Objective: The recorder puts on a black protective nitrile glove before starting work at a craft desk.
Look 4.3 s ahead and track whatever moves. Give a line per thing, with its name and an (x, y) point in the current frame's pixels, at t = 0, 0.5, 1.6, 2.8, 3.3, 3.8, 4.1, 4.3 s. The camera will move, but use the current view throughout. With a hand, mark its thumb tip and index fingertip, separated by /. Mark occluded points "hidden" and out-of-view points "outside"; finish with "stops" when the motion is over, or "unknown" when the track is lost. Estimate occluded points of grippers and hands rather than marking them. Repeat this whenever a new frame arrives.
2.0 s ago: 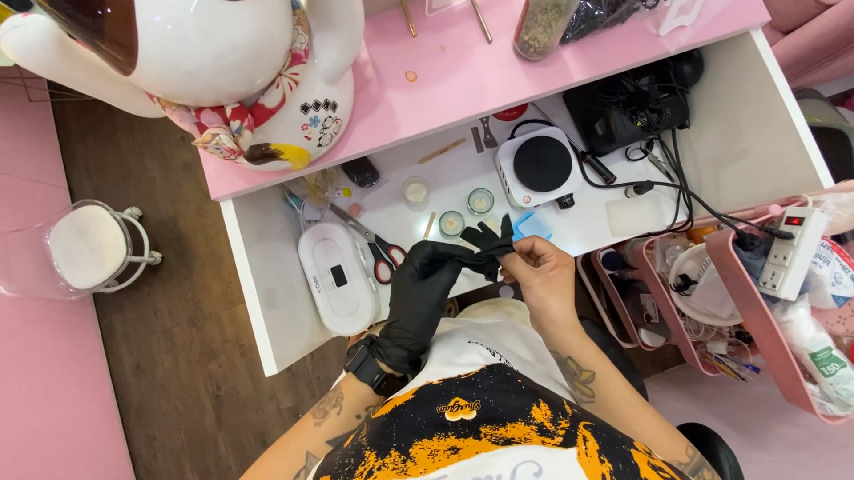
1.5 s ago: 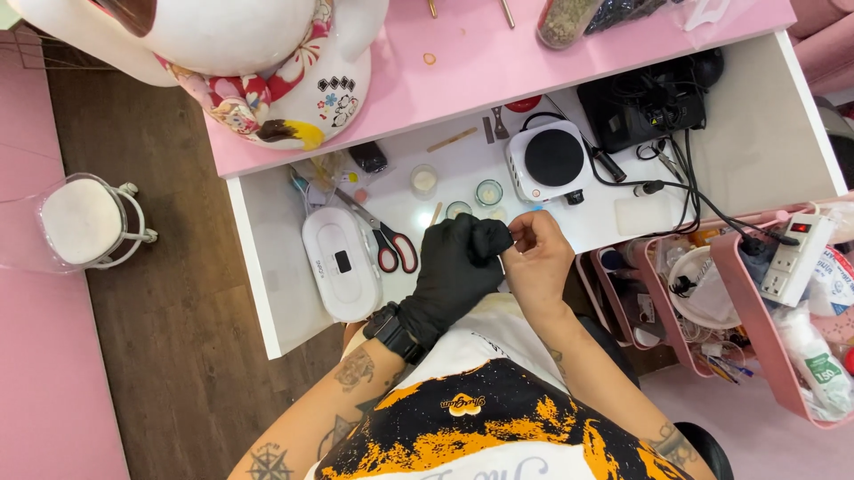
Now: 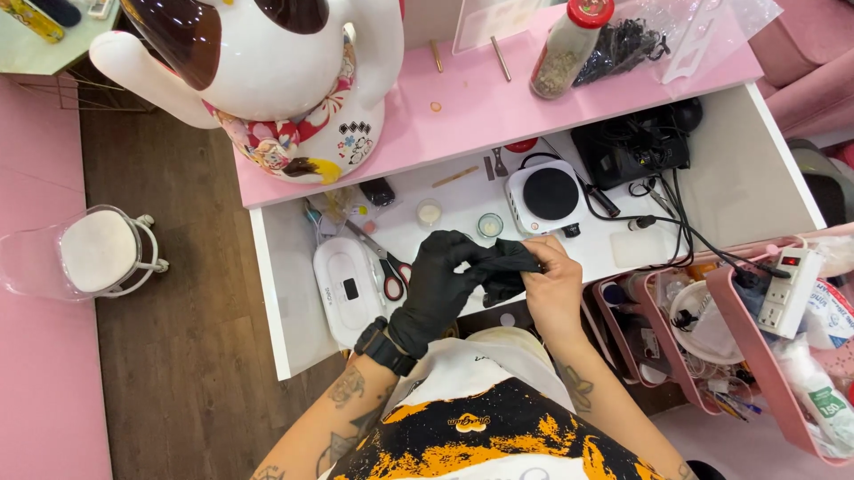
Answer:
black nitrile glove: (506, 265) (476, 309) (515, 266) (515, 281) (511, 281) (508, 279) (495, 273) (492, 269)
left hand: (483, 272)/(486, 251) (483, 265)/(498, 265) (476, 265)/(501, 264) (476, 277)/(472, 261) (508, 332)/(514, 309) (516, 333)/(516, 300) (497, 296)/(484, 281) (490, 277)/(471, 260)
right hand: (514, 262)/(508, 248) (510, 289)/(497, 332) (545, 273)/(537, 304) (535, 262)/(528, 271) (530, 269)/(545, 279) (504, 270)/(504, 248) (499, 274)/(505, 256) (501, 272)/(510, 255)

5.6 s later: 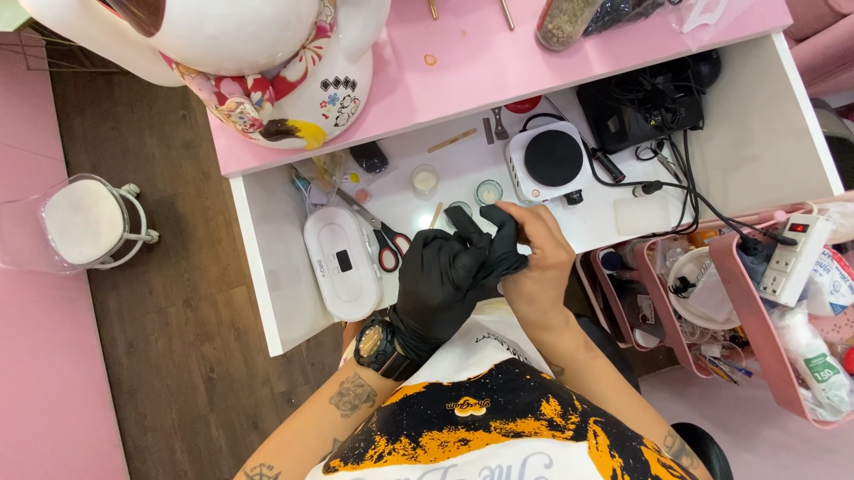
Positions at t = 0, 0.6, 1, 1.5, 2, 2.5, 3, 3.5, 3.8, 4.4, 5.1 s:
black nitrile glove: (495, 249) (490, 277) (503, 295) (506, 271) (511, 271) (512, 263) (502, 255) (503, 270) (519, 266) (511, 244) (519, 256)
left hand: (497, 277)/(487, 240) (478, 272)/(481, 256) (475, 277)/(480, 270) (493, 272)/(493, 260) (500, 282)/(496, 259) (477, 265)/(474, 267) (482, 262)/(479, 250) (484, 279)/(486, 245) (504, 283)/(491, 258) (480, 258)/(477, 237) (517, 288)/(506, 248)
right hand: (497, 232)/(498, 205) (507, 292)/(502, 284) (519, 309)/(502, 303) (531, 273)/(501, 280) (517, 291)/(516, 273) (581, 245)/(579, 246) (548, 269)/(581, 222) (506, 275)/(521, 268) (540, 251)/(543, 248) (510, 260)/(525, 220) (532, 256)/(528, 225)

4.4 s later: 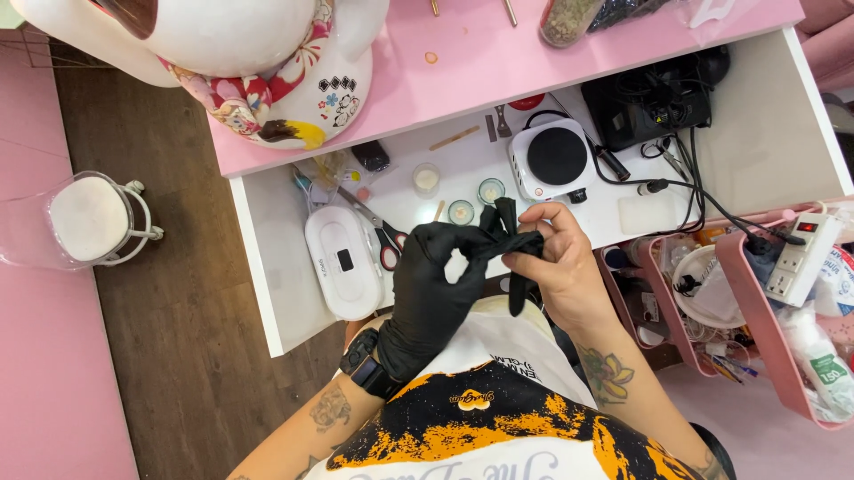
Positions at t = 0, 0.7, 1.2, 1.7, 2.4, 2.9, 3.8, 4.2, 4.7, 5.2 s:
black nitrile glove: (508, 243) (515, 255) (504, 258) (499, 260) (500, 254) (503, 274) (495, 276) (504, 294) (505, 256) (501, 245)
left hand: (477, 257)/(473, 235) (514, 288)/(501, 248) (493, 280)/(492, 253) (505, 272)/(489, 255) (487, 262)/(476, 222) (487, 280)/(488, 244) (469, 276)/(477, 236) (471, 268)/(486, 250) (489, 288)/(488, 233) (470, 242)/(438, 215)
right hand: (507, 259)/(523, 218) (530, 254)/(525, 223) (519, 260)/(525, 248) (497, 256)/(503, 242) (507, 265)/(512, 245) (524, 276)/(517, 277) (508, 279)/(508, 270) (533, 309)/(495, 315) (533, 242)/(499, 259) (537, 247)/(506, 231)

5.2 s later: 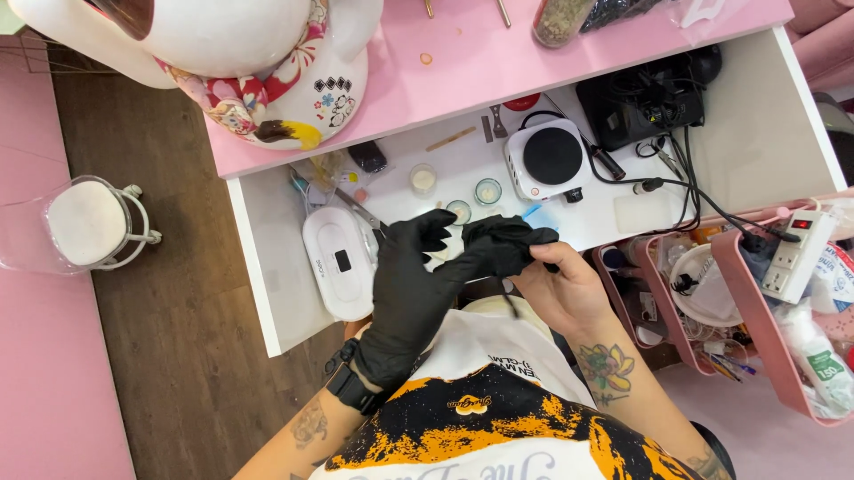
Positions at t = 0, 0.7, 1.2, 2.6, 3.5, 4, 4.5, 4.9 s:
black nitrile glove: (502, 245) (495, 264) (488, 249) (519, 231) (501, 251) (500, 251) (547, 242) (497, 258)
left hand: (471, 242)/(439, 215) (464, 246)/(480, 244) (478, 247)/(476, 233) (510, 304)/(530, 247) (482, 247)/(487, 239) (489, 267)/(485, 236) (398, 231)/(394, 225) (482, 256)/(473, 223)
right hand: (538, 247)/(507, 232) (557, 234)/(552, 231) (501, 277)/(514, 274) (514, 270)/(502, 255) (541, 235)/(511, 248) (511, 254)/(521, 243) (564, 233)/(574, 235) (511, 242)/(501, 236)

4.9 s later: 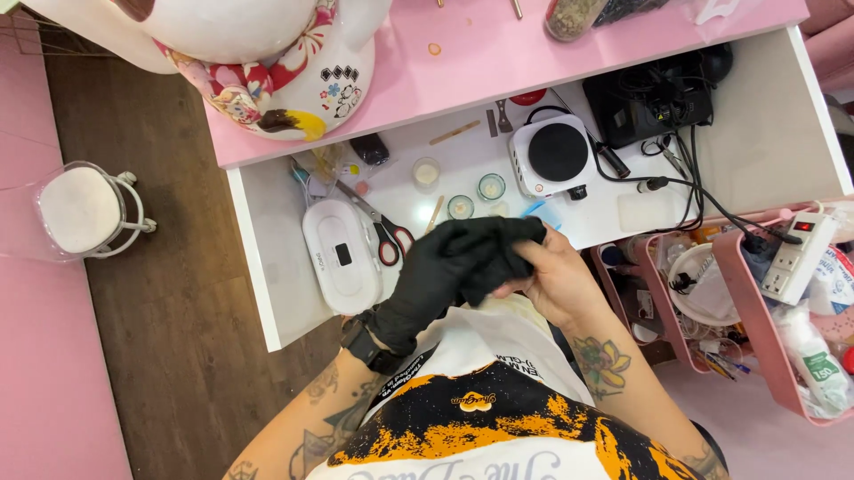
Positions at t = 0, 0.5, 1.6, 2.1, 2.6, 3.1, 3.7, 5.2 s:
black nitrile glove: (499, 253) (490, 247) (497, 268) (502, 228) (501, 247) (516, 254) (506, 256) (512, 228)
left hand: (484, 251)/(475, 218) (454, 232)/(459, 236) (443, 229)/(436, 257) (396, 199)/(419, 206) (473, 240)/(471, 234) (493, 258)/(490, 239) (488, 270)/(488, 239) (450, 245)/(452, 235)
right hand: (513, 238)/(503, 232) (577, 213)/(568, 217) (562, 239)/(553, 251) (504, 238)/(511, 219) (517, 236)/(522, 218) (539, 251)/(530, 226) (529, 241)/(528, 242) (577, 229)/(576, 214)

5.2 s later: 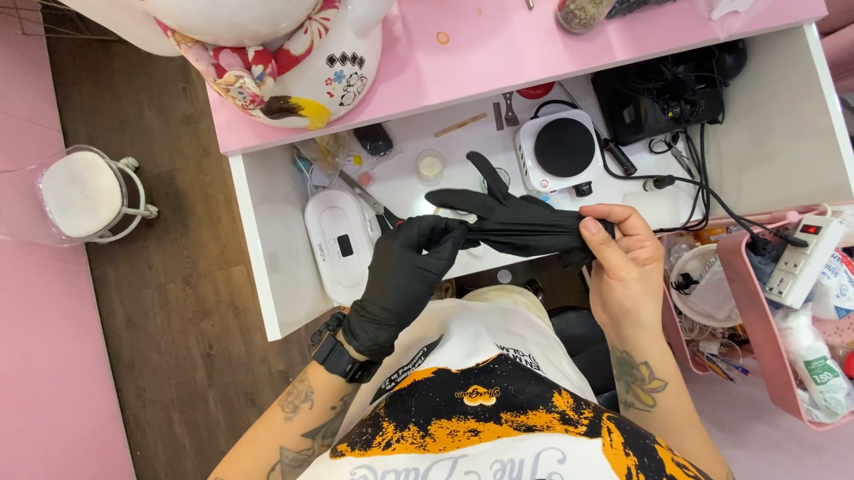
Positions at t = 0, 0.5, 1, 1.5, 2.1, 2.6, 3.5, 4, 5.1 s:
black nitrile glove: (520, 223) (542, 238) (521, 251) (522, 263) (540, 273) (532, 242) (546, 244) (547, 235) (534, 233)
left hand: (458, 238)/(459, 228) (491, 252)/(487, 248) (492, 227)/(489, 244) (503, 238)/(470, 246) (494, 249)/(486, 248) (487, 248)/(488, 237) (500, 263)/(496, 232) (493, 249)/(501, 245) (500, 268)/(504, 245)
right hand: (587, 224)/(586, 210) (587, 216)/(578, 206) (525, 262)/(529, 223) (530, 267)/(522, 224) (553, 288)/(529, 205) (538, 276)/(538, 193) (540, 247)/(541, 201) (530, 253)/(532, 214) (536, 251)/(548, 237)

